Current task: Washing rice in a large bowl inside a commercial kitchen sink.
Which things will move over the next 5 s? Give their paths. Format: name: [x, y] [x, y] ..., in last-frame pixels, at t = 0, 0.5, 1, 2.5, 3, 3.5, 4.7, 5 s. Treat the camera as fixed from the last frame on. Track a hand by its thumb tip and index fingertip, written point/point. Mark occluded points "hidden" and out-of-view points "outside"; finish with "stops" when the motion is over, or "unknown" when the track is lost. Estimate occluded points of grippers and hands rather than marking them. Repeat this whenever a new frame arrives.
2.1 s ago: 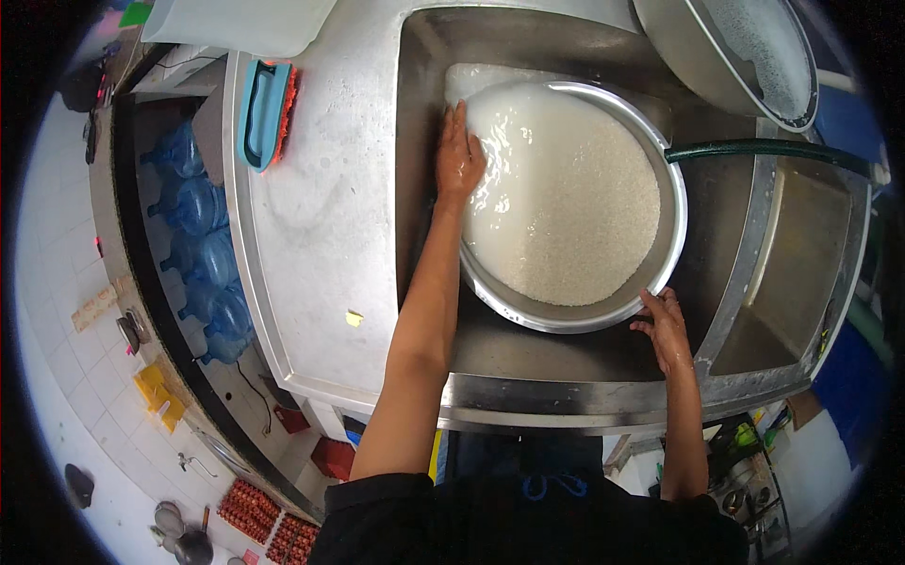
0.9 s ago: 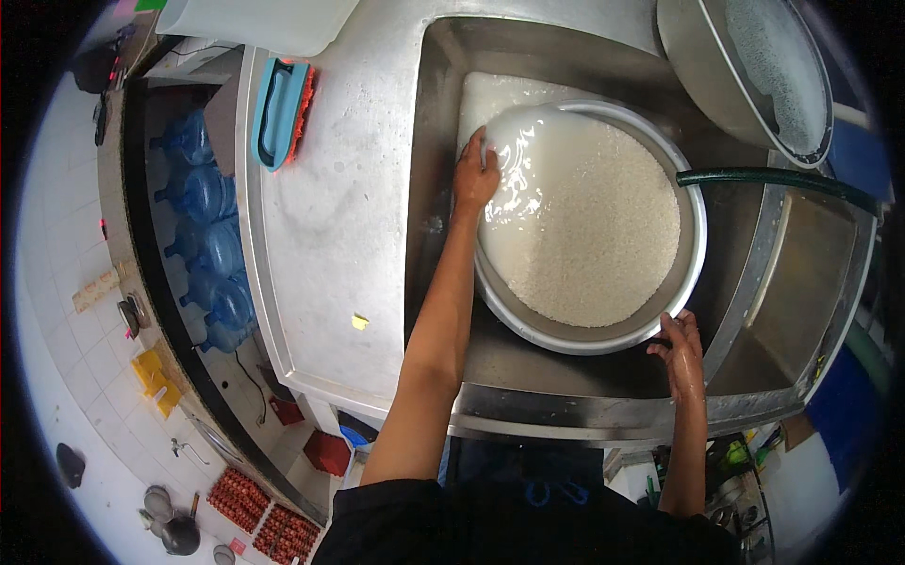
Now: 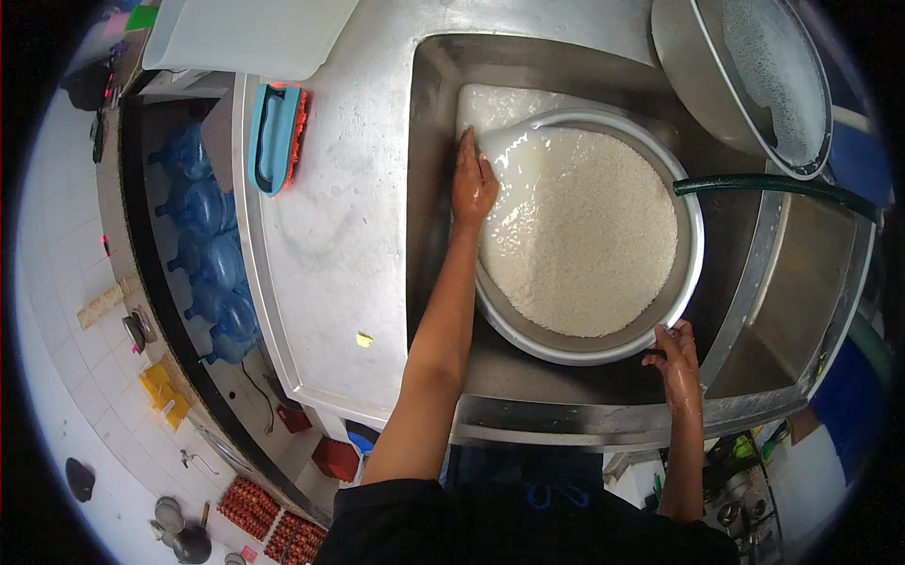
large metal bowl of rice: [588, 236] [588, 236] [582, 226] [566, 221] stops
left hand: [484, 157]/[469, 128] [482, 156]/[472, 132] [488, 141]/[482, 122] [584, 237]/[589, 201] [578, 193]/[581, 181] [558, 186]/[503, 173] [531, 220]/[513, 190] [536, 232]/[512, 189]
right hand: [664, 325]/[662, 323] [663, 327]/[663, 325] [639, 311]/[642, 309] unknown

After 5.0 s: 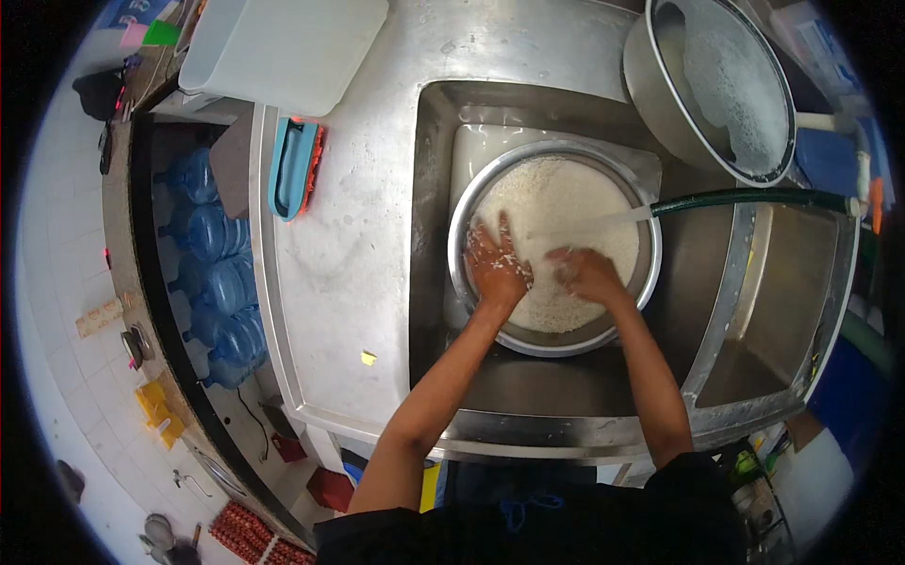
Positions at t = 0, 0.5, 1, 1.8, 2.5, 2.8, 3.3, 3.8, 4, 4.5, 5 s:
left hand: [532, 260]/[510, 220] [529, 221]/[516, 214] [537, 293]/[529, 269] [561, 240]/[530, 242] [535, 282]/[520, 273] [534, 256]/[522, 240] [538, 253]/[495, 248] [551, 208]/[549, 218] [567, 215]/[571, 214] [551, 238]/[553, 224] [506, 223]/[509, 237]
right hand: [558, 273]/[554, 244] [533, 234]/[547, 211] [561, 282]/[568, 251] [594, 197]/[592, 186] [552, 258]/[562, 247] [554, 266]/[564, 256] [608, 237]/[628, 231] [559, 234]/[579, 226] [574, 226]/[584, 222] [567, 261]/[572, 235] [520, 196]/[537, 182]

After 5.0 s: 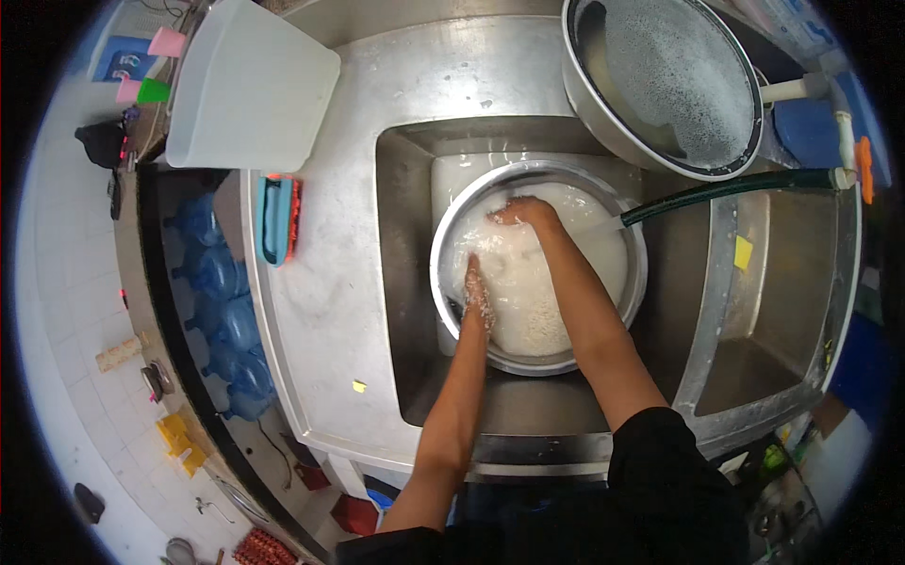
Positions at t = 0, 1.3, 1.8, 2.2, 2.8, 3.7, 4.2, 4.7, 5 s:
large metal bowl of rice: [539, 266] [539, 266] [539, 266] [539, 266] [539, 266] [519, 275] stops
left hand: [474, 252]/[483, 264] [501, 242]/[518, 226] [529, 279]/[531, 259] [530, 279]/[520, 253] [527, 237]/[521, 213] [424, 236]/[432, 216] [451, 232]/[452, 216] [495, 263]/[449, 257] [493, 249]/[481, 262]
right hand: [486, 223]/[504, 205] [510, 270]/[507, 249] [554, 256]/[550, 232] [548, 233]/[547, 220] [554, 215]/[554, 203] [443, 331]/[430, 318] [537, 198]/[540, 166] [590, 264]/[609, 255] [593, 240]/[587, 243]

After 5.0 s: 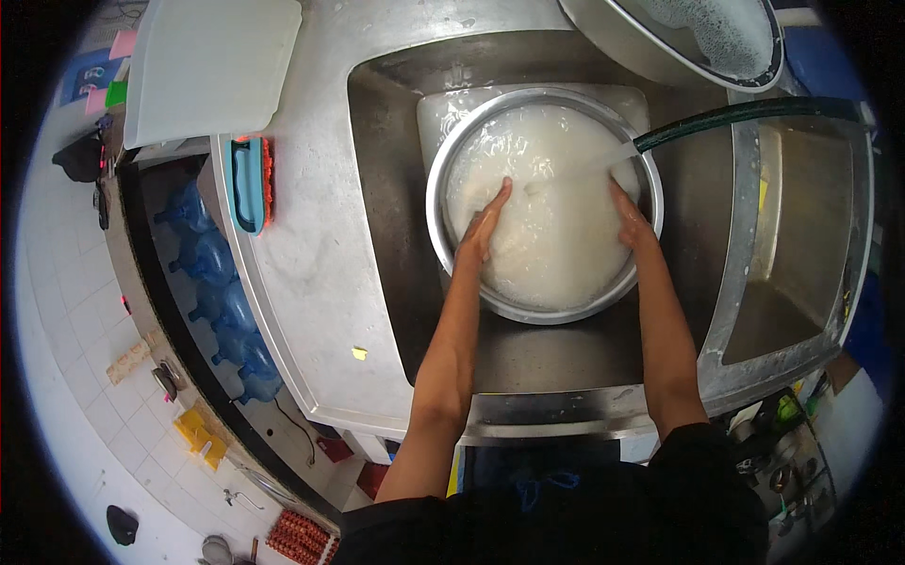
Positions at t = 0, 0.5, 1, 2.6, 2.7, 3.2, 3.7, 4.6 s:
left hand: [510, 184]/[497, 201] [553, 187]/[566, 190] [558, 186]/[561, 175] [523, 226]/[476, 221] [527, 219]/[508, 232] [533, 194]/[558, 195] [522, 198]/[529, 195] [511, 225]/[478, 221]
right hand: [617, 176]/[609, 181] [568, 192]/[561, 189] [556, 177]/[535, 186] [611, 216]/[611, 231] [598, 218]/[592, 230] [559, 218]/[557, 210] [538, 206]/[530, 195] [578, 140]/[585, 126]

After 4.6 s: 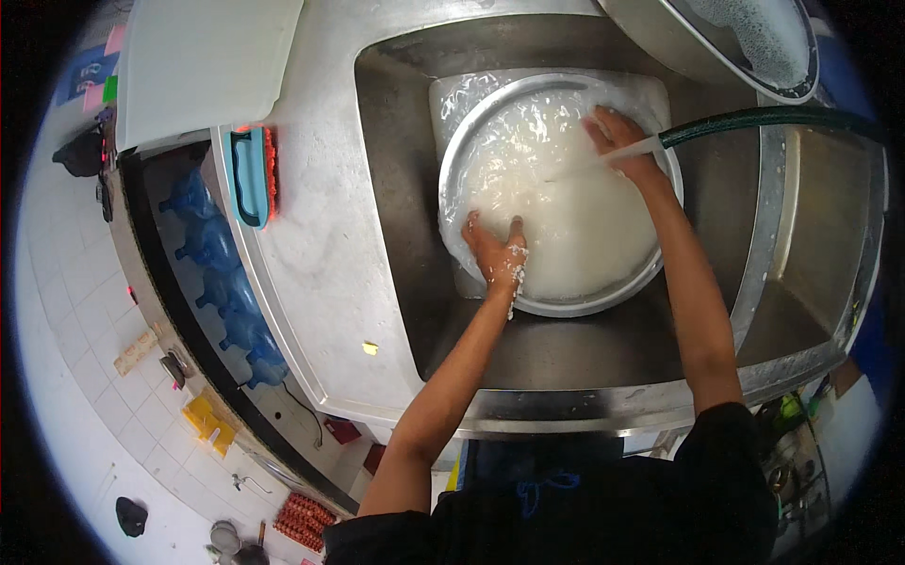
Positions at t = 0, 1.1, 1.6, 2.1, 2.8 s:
left hand: [519, 215]/[485, 211] [564, 198]/[571, 183] [547, 194]/[548, 176] [539, 175]/[551, 170] [532, 195]/[528, 176]
right hand: [588, 128]/[596, 113] [559, 198]/[561, 178] [542, 209]/[545, 185] [549, 210]/[546, 189] [571, 188]/[568, 172]

